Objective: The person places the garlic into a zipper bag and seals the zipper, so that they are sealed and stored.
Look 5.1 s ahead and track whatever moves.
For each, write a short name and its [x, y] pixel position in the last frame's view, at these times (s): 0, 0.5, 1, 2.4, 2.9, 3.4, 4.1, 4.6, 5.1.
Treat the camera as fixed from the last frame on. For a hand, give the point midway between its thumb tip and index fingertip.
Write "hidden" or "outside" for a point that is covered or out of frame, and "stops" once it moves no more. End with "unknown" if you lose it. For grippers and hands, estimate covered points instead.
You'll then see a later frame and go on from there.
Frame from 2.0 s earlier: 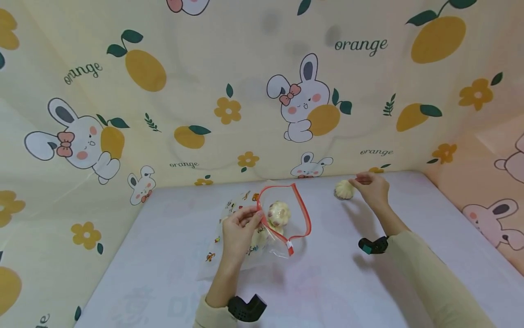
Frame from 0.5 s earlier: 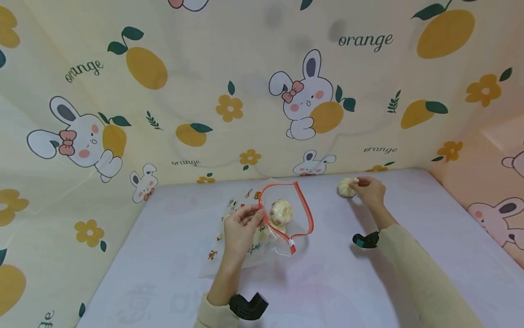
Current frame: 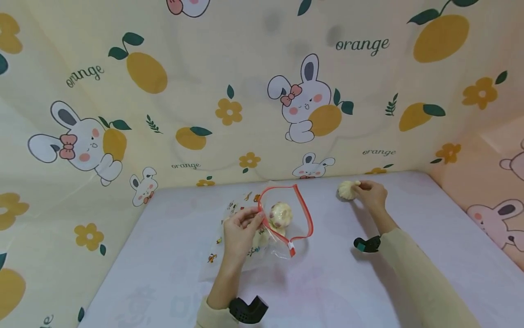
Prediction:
white garlic bulb: [347, 190] [344, 188] [341, 186] [334, 185] [333, 184] [331, 184] [328, 184] [324, 186] [320, 189]
right hand: [361, 184] [360, 183] [358, 181] [350, 180] [350, 180] [349, 181] [345, 181] [341, 183] [338, 186]

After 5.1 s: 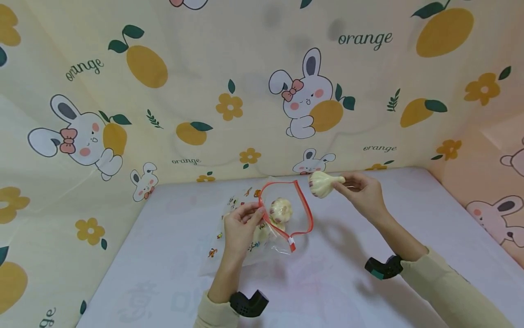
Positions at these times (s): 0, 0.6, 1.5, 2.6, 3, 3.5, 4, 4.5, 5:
white garlic bulb: [321, 184] [316, 189] [304, 195] [287, 200] [282, 199] [278, 199] [273, 201] [269, 204] [269, 204]
right hand: [338, 182] [333, 187] [322, 192] [305, 196] [298, 195] [292, 196] [286, 199] [286, 202] [311, 211]

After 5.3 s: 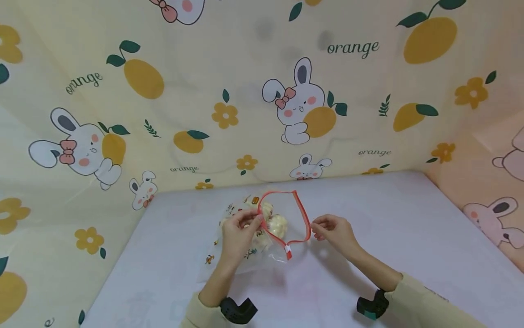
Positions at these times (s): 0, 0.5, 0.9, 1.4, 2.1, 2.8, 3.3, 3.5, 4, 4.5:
clear cartoon-printed bag with red zipper: [252, 235] [253, 236] [252, 235] [253, 236] [256, 240] [259, 243] stops
left hand: [267, 215] [269, 217] [275, 221] [284, 227] [294, 233] [302, 241] [307, 246] [309, 256] [320, 304] [323, 301]
right hand: [316, 225] [313, 233] [312, 236] [313, 236] [314, 236] [314, 235] [316, 236] [318, 241] [323, 271] [323, 289]

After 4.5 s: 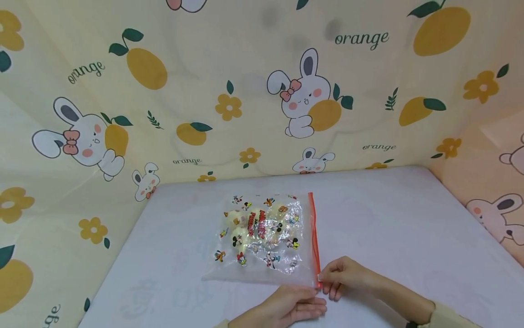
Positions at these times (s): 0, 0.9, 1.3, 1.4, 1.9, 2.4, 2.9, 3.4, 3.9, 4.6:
left hand: [324, 293] [331, 284] [331, 284] [330, 284] [329, 277] [324, 270] stops
right hand: [325, 282] [323, 280] [322, 274] [322, 271] [320, 269] [315, 263] [314, 260] [313, 256] [311, 250] [311, 244]

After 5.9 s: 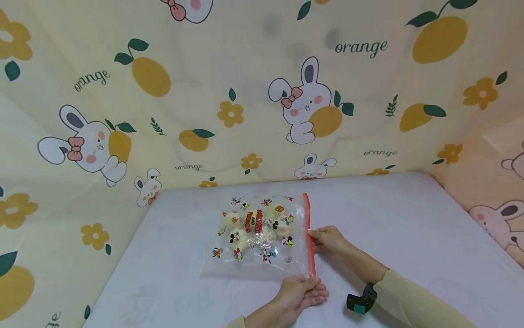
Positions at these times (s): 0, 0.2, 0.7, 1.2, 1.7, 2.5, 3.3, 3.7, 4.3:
right hand: [311, 236] [311, 235] [311, 228] [311, 224] [310, 216] [310, 207] [309, 202] [309, 200] unknown

